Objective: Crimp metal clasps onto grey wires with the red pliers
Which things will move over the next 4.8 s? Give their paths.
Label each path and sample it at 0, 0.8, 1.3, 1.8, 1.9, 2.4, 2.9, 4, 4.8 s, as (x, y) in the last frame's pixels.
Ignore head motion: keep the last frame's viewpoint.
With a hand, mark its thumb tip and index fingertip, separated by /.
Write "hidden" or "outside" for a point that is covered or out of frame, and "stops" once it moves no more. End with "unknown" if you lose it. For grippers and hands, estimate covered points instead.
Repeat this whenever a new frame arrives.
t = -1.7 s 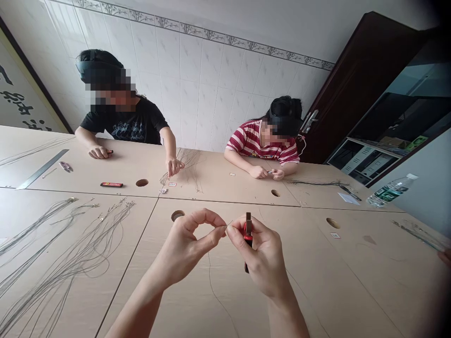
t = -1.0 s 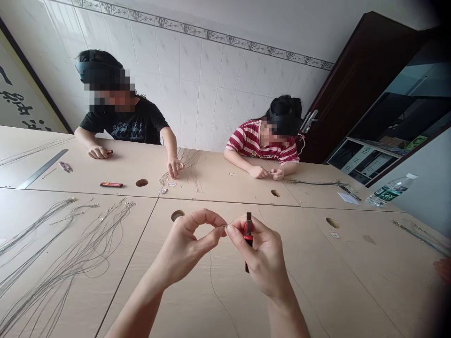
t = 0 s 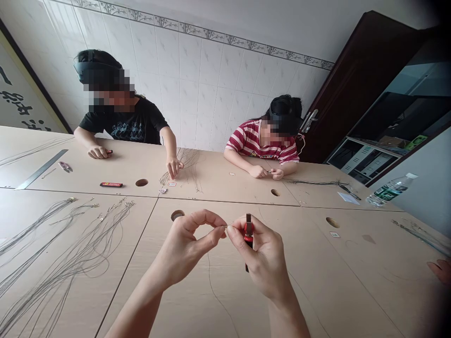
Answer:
left hand: (223, 226)/(224, 231) (217, 221)/(220, 227) (219, 224)/(217, 236) (209, 222)/(209, 240) (210, 222)/(211, 241) (214, 224)/(212, 240) (215, 226)/(212, 242) (214, 226)/(211, 240) (213, 222)/(214, 232)
right hand: (230, 227)/(234, 241) (232, 227)/(238, 242) (231, 228)/(237, 242) (230, 229)/(236, 242) (230, 228)/(236, 241) (229, 232)/(234, 243) (226, 233)/(231, 245) (228, 237)/(228, 244) (228, 231)/(234, 244)

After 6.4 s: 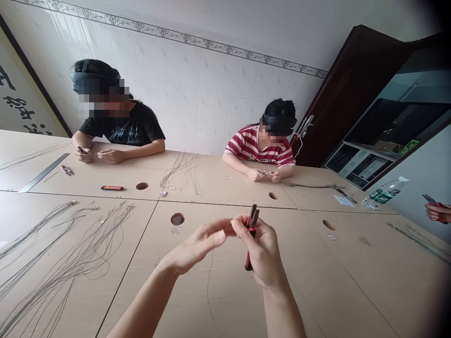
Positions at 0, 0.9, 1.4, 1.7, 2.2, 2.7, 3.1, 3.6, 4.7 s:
red and black pliers: (252, 233) (250, 229) (238, 244) (229, 261) (234, 221) (222, 206) (207, 226) (206, 243) (219, 234)
thin grey wire with metal clasp: (209, 279) (210, 263) (185, 250) (179, 264) (198, 272) (183, 307) (166, 298) (164, 273) (200, 223)
left hand: (224, 230)/(239, 222) outside (120, 207)/(130, 181) (142, 193)/(170, 183) (211, 214)/(224, 231) (207, 241)/(216, 292) (138, 207)/(147, 213) (170, 197)/(195, 199) (195, 219)/(192, 232)
right hand: (236, 220)/(235, 232) (244, 213)/(244, 225) (236, 227)/(233, 238) (217, 249)/(217, 262) (222, 207)/(220, 219) (217, 191)/(215, 193) (205, 210)/(204, 217) (192, 231)/(190, 241) (209, 223)/(207, 230)

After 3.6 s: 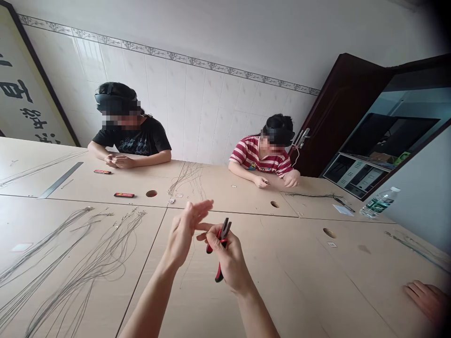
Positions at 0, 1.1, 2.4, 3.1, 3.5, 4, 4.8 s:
red and black pliers: (222, 242) (233, 235) (231, 239) (232, 240) (234, 238) stops
thin grey wire with metal clasp: (187, 268) (216, 224) (215, 229) stops
left hand: (191, 201)/(210, 204) (212, 221)/(209, 233) (212, 229)/(209, 237) (212, 232)/(209, 239) (209, 229)/(212, 239) (209, 228)/(209, 229) (210, 235)/(211, 235)
right hand: (210, 232)/(208, 241) (223, 225)/(222, 232) (220, 230)/(219, 234) (220, 232)/(220, 237) (222, 231)/(222, 235) (223, 232)/(224, 236) (225, 233)/(225, 237)

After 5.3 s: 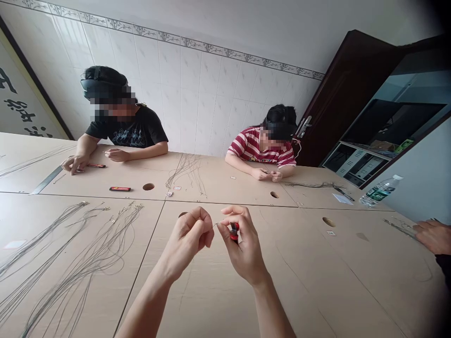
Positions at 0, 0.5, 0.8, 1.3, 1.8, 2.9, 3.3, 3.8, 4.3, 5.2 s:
red and black pliers: (234, 234) (233, 234) (232, 234) (231, 233) (227, 242) (221, 231) (222, 230) (228, 228) (233, 228) (237, 228)
thin grey wire with metal clasp: (214, 224) (215, 225) (215, 225) (214, 224) (208, 218) (213, 217) (215, 217) (218, 216) (225, 219) (228, 218)
left hand: (207, 226)/(205, 233) (210, 225)/(207, 234) (211, 225)/(207, 235) (209, 225)/(205, 234) (203, 219)/(200, 227) (208, 222)/(206, 228) (209, 223)/(208, 229) (214, 220)/(215, 222) (223, 224)/(228, 231) (222, 226)/(229, 226)
right hand: (222, 227)/(223, 230) (221, 228)/(221, 230) (222, 230)/(220, 230) (219, 228)/(217, 227) (230, 233)/(226, 233) (221, 252)/(221, 213) (223, 249)/(215, 226) (226, 245)/(221, 234) (229, 245)/(225, 233) (233, 244)/(230, 233)

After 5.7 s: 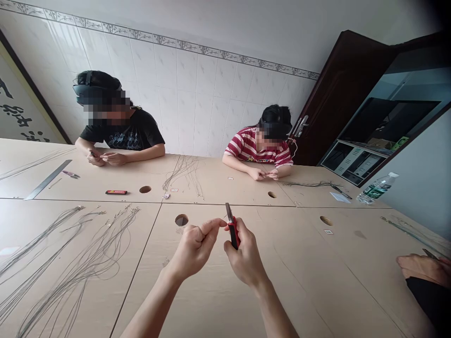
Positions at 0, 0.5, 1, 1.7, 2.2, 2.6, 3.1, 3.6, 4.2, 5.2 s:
red and black pliers: (232, 227) (227, 230) (239, 229) (235, 232) (237, 233) (237, 235) (239, 235) (237, 236) (236, 239) (237, 244)
thin grey wire with metal clasp: (223, 219) (218, 218) (219, 221) (219, 223) (218, 224) (218, 225) (217, 227) (219, 229) (218, 234) (219, 237)
left hand: (213, 227)/(226, 226) (212, 222)/(215, 224) (216, 221)/(217, 224) (216, 223)/(216, 227) (214, 221)/(217, 225) (213, 219)/(214, 229) (215, 223)/(217, 226) (217, 227)/(217, 233) (215, 229)/(214, 239) (212, 234)/(217, 239)
right hand: (229, 243)/(226, 233) (225, 246)/(221, 237) (223, 224)/(225, 233) (221, 228)/(224, 235) (222, 228)/(226, 237) (223, 230)/(226, 240) (224, 231)/(227, 241) (221, 232)/(224, 241) (224, 234)/(227, 243) (229, 239)/(230, 247)

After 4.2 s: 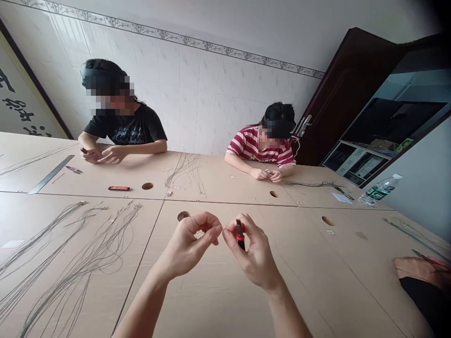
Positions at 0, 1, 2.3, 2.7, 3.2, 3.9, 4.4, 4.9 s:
red and black pliers: (240, 237) (241, 241) (269, 227) (245, 241) (250, 237) (242, 237) stops
thin grey wire with metal clasp: (222, 231) (224, 234) (211, 218) (215, 273) stops
right hand: (228, 232)/(231, 240) (233, 237)/(234, 245) (254, 221)/(258, 231) (231, 236)/(235, 245) (233, 235)/(230, 233) (225, 231)/(227, 241) (232, 228)/(233, 237) (230, 234)/(227, 235)

